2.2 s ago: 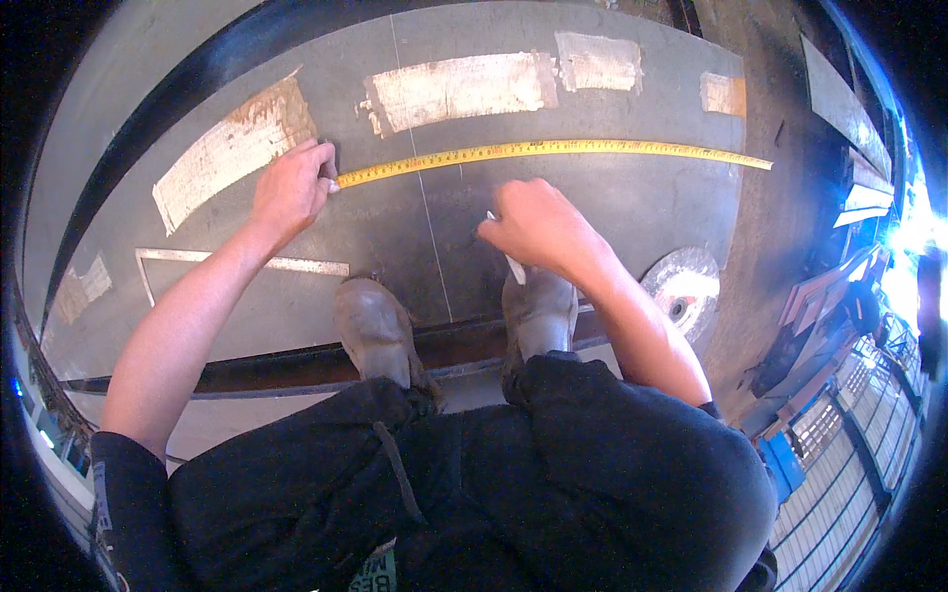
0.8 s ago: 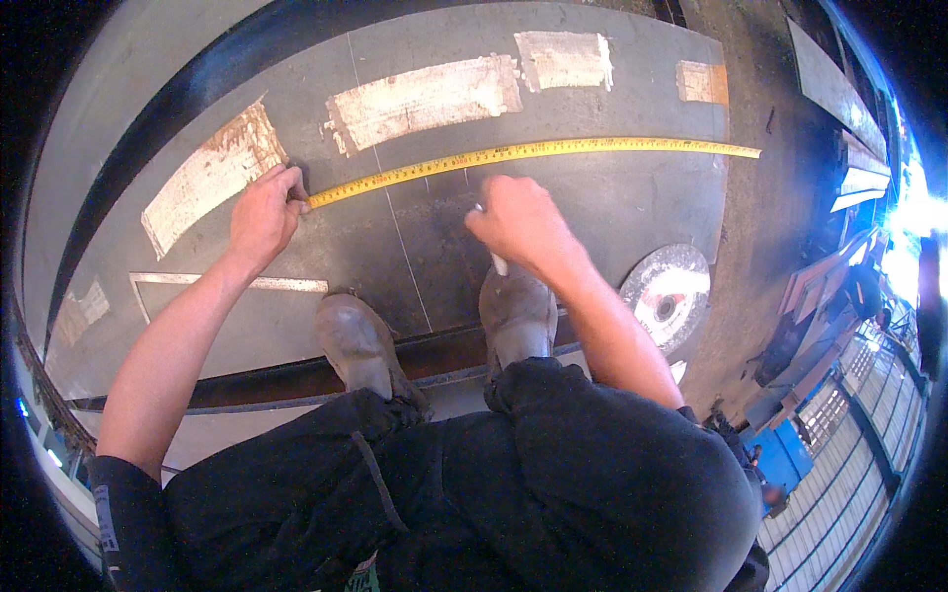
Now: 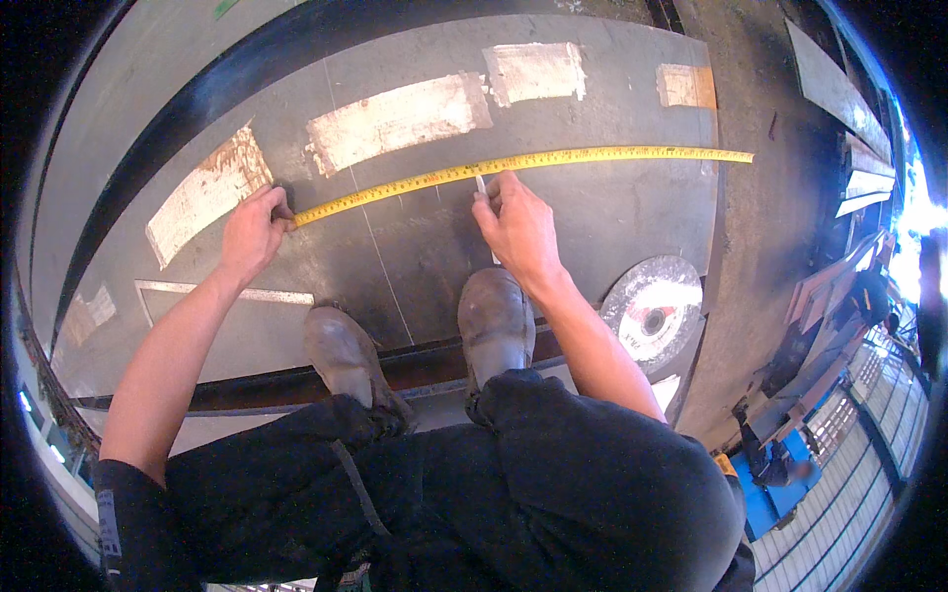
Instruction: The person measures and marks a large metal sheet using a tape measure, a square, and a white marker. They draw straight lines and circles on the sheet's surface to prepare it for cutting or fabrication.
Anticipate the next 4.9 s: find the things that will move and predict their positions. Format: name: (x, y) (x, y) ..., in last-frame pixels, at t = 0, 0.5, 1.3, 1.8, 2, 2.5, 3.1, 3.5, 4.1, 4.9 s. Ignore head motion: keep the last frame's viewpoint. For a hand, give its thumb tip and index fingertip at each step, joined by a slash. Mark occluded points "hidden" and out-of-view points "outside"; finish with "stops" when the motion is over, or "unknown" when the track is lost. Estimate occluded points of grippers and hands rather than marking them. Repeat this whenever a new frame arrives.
white chalk marker stick: (486, 207) (484, 208) (534, 199) (521, 193) (519, 192) (536, 228) (556, 184) (554, 184) (553, 201) (590, 179)
right hand: (482, 200)/(499, 197) (480, 197)/(496, 197) (529, 199)/(543, 200) (519, 192)/(530, 192) (517, 191)/(529, 192) (534, 215)/(547, 208) (554, 187)/(566, 187) (554, 187)/(565, 187) (558, 197)/(568, 197) (592, 184)/(598, 184)

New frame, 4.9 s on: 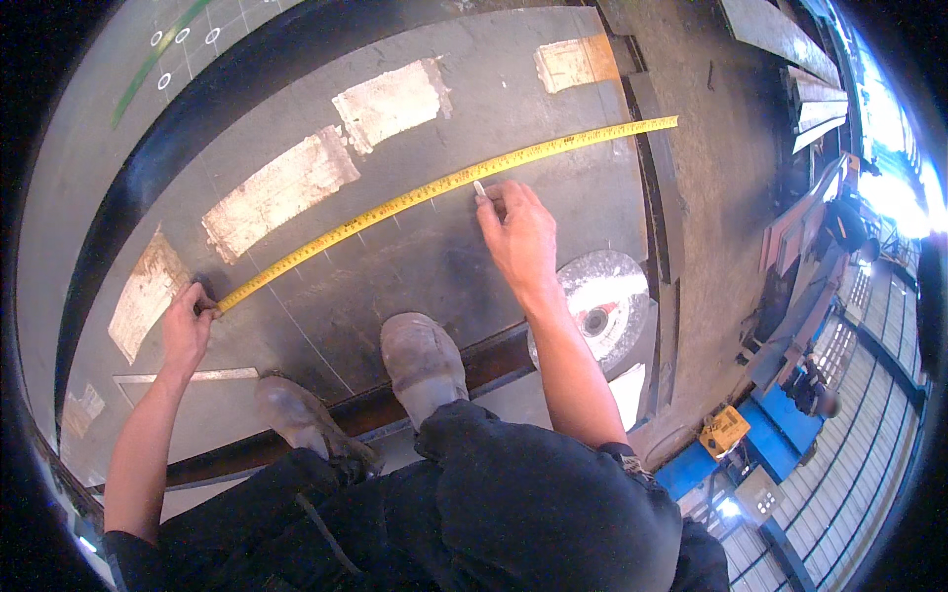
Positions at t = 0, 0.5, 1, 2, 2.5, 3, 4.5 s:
yellow measuring tape strip: (436, 188) (437, 187) (435, 187) (443, 185) (447, 183) (447, 182) (590, 408)
white chalk marker stick: (483, 197) (478, 196) (498, 224) (513, 184) (512, 183) (552, 215) hidden
left hand: (211, 314)/(202, 305) (210, 316)/(200, 307) (209, 316)/(200, 307) (207, 316)/(198, 309) (207, 315)/(200, 307) (210, 312)/(202, 305) (338, 212)/(360, 165)
right hand: (485, 202)/(495, 200) (478, 202)/(488, 199) (500, 226)/(512, 223) (515, 189)/(523, 188) (513, 189)/(521, 186) (567, 223)/(571, 216) (479, 488)/(482, 486)

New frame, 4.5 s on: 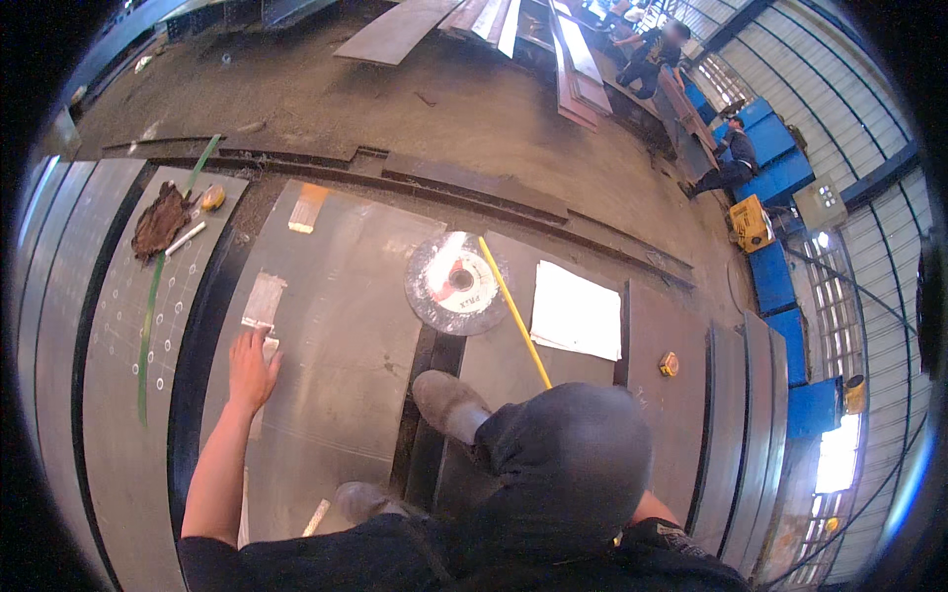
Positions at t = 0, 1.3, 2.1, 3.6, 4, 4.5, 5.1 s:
yellow measuring tape strip: (517, 315) (507, 331) (568, 308) stops
white chalk marker stick: hidden (515, 349) (443, 290) (485, 317) (481, 316) (469, 304) (465, 313)
round grey abrasive disc: (459, 281) (459, 281) (449, 281) (494, 318) stops
left hand: (275, 359)/(264, 331) (197, 461)/(185, 441) (189, 489)/(179, 477) (193, 471)/(183, 457) (196, 463)/(186, 453) (199, 466)/(188, 457) (204, 460)/(193, 452)
right hand: (561, 452)/(567, 450) (515, 357)/(522, 347) (456, 310)/(450, 289) (482, 320)/(485, 292) (480, 335)/(474, 290) (461, 324)/(479, 284) (456, 333)/(474, 294)

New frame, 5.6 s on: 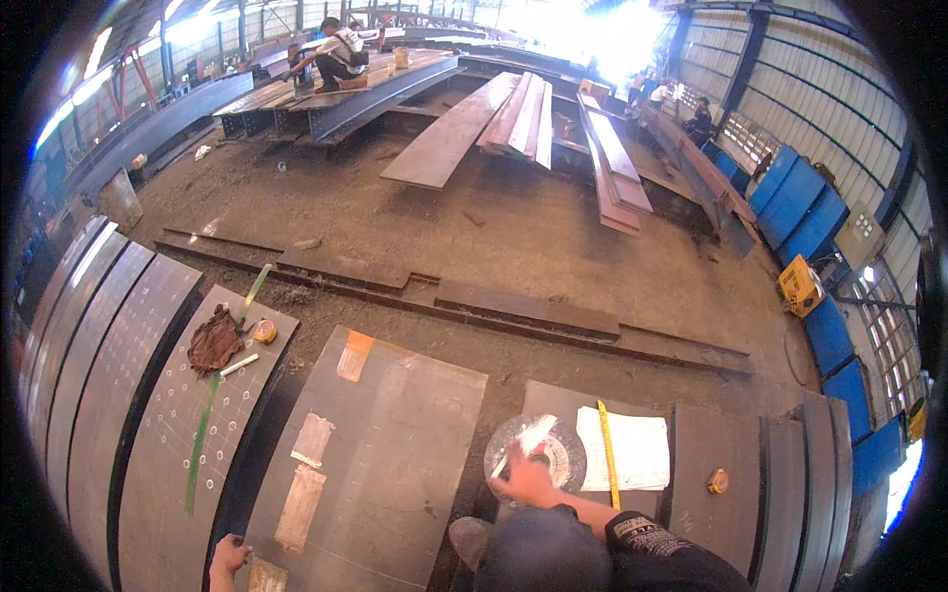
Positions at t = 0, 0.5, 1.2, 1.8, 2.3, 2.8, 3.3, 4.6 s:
white chalk marker stick: (499, 465) (507, 466) (515, 454) (506, 470) (512, 460) (506, 473) (511, 457) (586, 421)
left hand: (247, 551)/(238, 543) (247, 555)/(239, 545) (263, 548)/(251, 539) (262, 550)/(251, 541) (263, 546)/(251, 535) (251, 551)/(241, 539) (249, 551)/(239, 542) outside
right hand: (495, 479)/(517, 442) (503, 479)/(518, 441) (505, 474)/(527, 436) (506, 489)/(516, 445) (506, 475)/(524, 434) (500, 490)/(511, 446) (509, 476)/(526, 435) (585, 420)/(583, 412)

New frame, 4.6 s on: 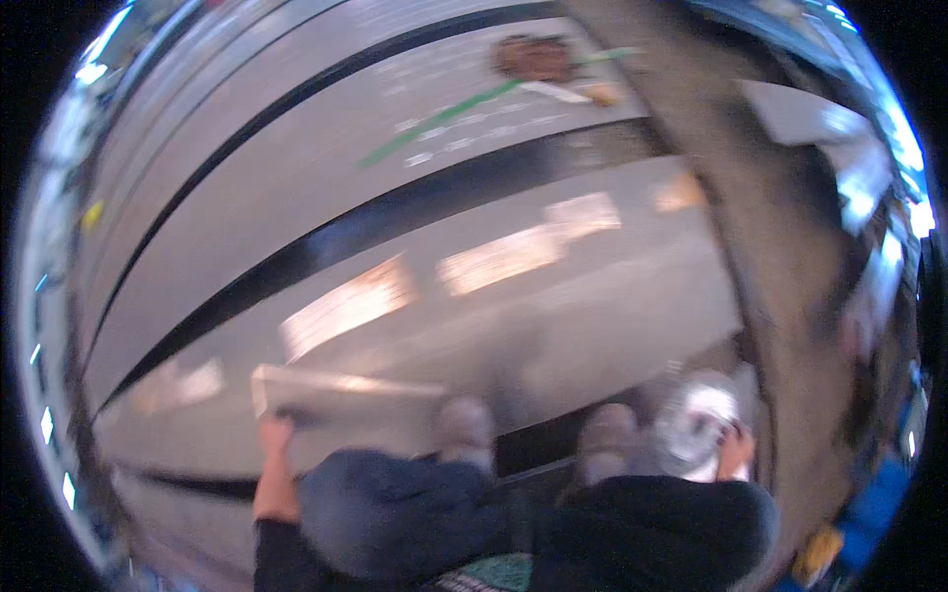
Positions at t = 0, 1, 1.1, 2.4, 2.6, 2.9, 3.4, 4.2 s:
white chalk marker stick: (727, 429) (698, 378) (694, 378) (643, 408) (641, 405) (642, 405) (666, 424) (513, 382)
L-shaped metal square: (318, 379) (398, 414) (399, 415) (476, 264) (475, 259) (476, 261) (457, 275) (459, 280)
left hand: (285, 419)/(278, 412) (264, 377)/(262, 376) (259, 380)/(258, 379) (398, 246)/(397, 241) (400, 244)/(397, 241) (398, 245)/(396, 243) (383, 252)/(381, 250) (388, 247)/(385, 247)
right hand: (729, 429)/(732, 421) (704, 401)/(694, 381) (701, 402)/(690, 381) (649, 417)/(641, 410) (648, 414)/(639, 407) (646, 414)/(638, 407) (676, 433)/(667, 428) (509, 397)/(527, 388)

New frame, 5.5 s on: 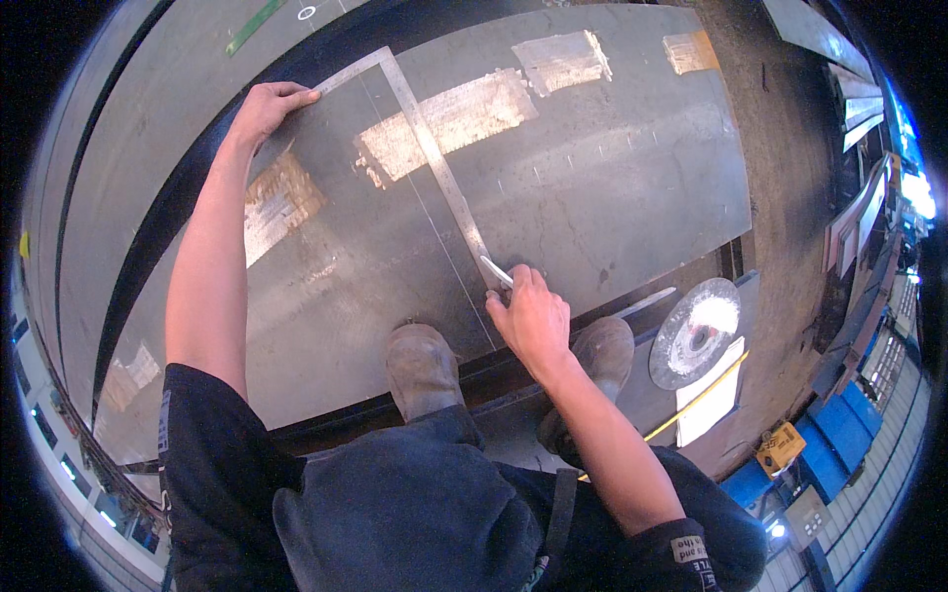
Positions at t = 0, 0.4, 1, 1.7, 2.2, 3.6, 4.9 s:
white chalk marker stick: (499, 274) (500, 272) (500, 273) (512, 241) (459, 111) (517, 321) (522, 278)
L-shaped metal square: (427, 142) (427, 141) (424, 141) (425, 140) (428, 139) (425, 145) (445, 117)
left hand: (316, 95)/(311, 96) (317, 94)/(312, 96) (314, 93)/(310, 97) (317, 96)/(310, 96) (319, 99)/(310, 99) (315, 94)/(309, 93) (333, 76)/(329, 78)
right hand: (496, 296)/(519, 285) (496, 295)/(519, 284) (496, 295)/(518, 286) (525, 254)/(524, 239) (473, 130)/(487, 121) (530, 352)/(533, 340) (526, 301)/(544, 290)

